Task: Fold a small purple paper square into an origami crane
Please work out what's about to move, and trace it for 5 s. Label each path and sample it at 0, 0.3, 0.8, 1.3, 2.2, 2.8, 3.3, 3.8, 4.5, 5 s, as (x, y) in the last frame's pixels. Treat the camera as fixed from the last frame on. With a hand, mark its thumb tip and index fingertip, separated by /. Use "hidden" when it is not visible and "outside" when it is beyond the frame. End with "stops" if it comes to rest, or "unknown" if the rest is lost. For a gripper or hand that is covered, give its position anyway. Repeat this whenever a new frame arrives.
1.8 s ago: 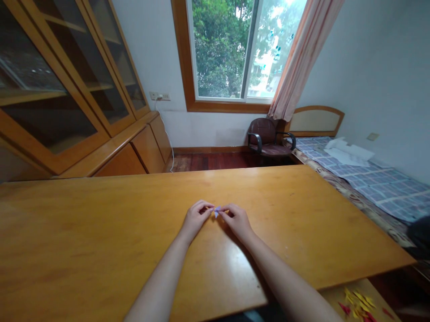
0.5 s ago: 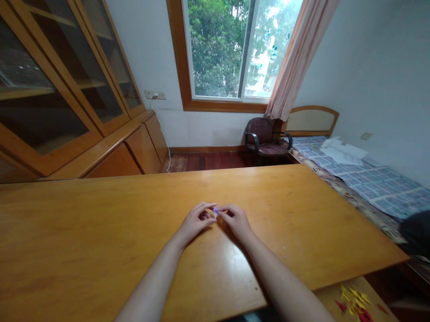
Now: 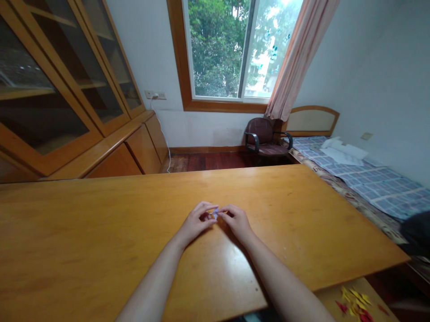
purple origami crane: (216, 213) (216, 213) (216, 213) (216, 212) (215, 213) (214, 214) (214, 213) (208, 207) (201, 202) (202, 203)
left hand: (216, 220)/(218, 209) (216, 219)/(218, 210) (215, 218)/(216, 210) (213, 214)/(214, 210) (211, 214)/(212, 216) (211, 215)/(212, 217) (210, 215)/(210, 216) (205, 210)/(205, 211) (198, 206)/(199, 207) (200, 206)/(200, 207)

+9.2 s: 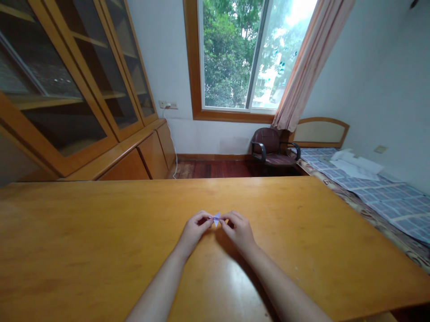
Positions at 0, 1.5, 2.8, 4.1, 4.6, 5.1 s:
purple origami crane: (216, 219) (218, 221) (218, 222) (288, 213) (286, 213) (296, 212)
right hand: (223, 221)/(219, 222) (224, 222)/(221, 223) (222, 223)/(221, 224) (289, 213)/(288, 215) (287, 213)/(287, 215) (298, 212)/(297, 215)

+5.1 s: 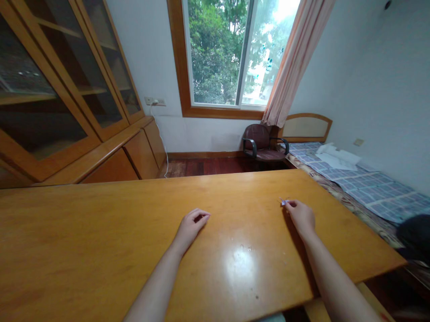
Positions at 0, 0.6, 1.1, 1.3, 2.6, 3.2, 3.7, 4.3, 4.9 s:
left hand: (208, 217)/(209, 219) (209, 216)/(209, 218) (208, 215)/(211, 213) (212, 219)/(214, 207) unknown
right hand: (285, 203)/(285, 206) (294, 204)/(292, 209) (275, 210)/(275, 216) (262, 217)/(258, 214) (212, 261)/(210, 224) (212, 259)/(209, 224) unknown

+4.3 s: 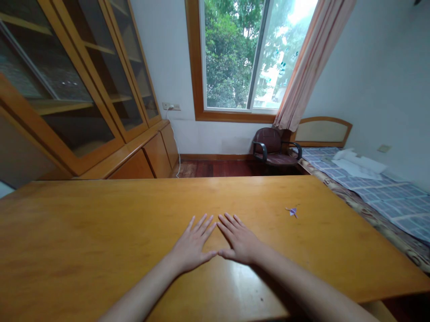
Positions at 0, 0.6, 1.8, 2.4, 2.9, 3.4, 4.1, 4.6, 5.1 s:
purple origami crane: (293, 212) (293, 212) (293, 212) (291, 211) (290, 211) (276, 214) (242, 219) (225, 229) (224, 227)

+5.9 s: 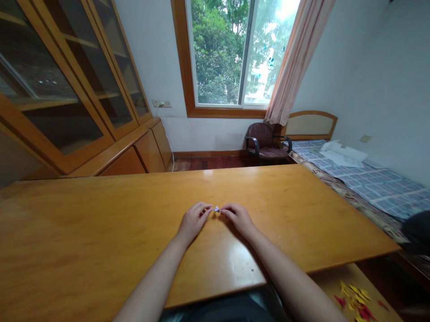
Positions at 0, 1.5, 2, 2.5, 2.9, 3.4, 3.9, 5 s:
purple origami crane: (217, 210) (241, 196) (295, 208) (379, 286) (374, 315) (358, 302) stops
right hand: (223, 210)/(220, 213) (246, 197)/(244, 202) (303, 213)/(299, 216) (383, 284)/(380, 295) (376, 310)/(372, 314) outside outside outside

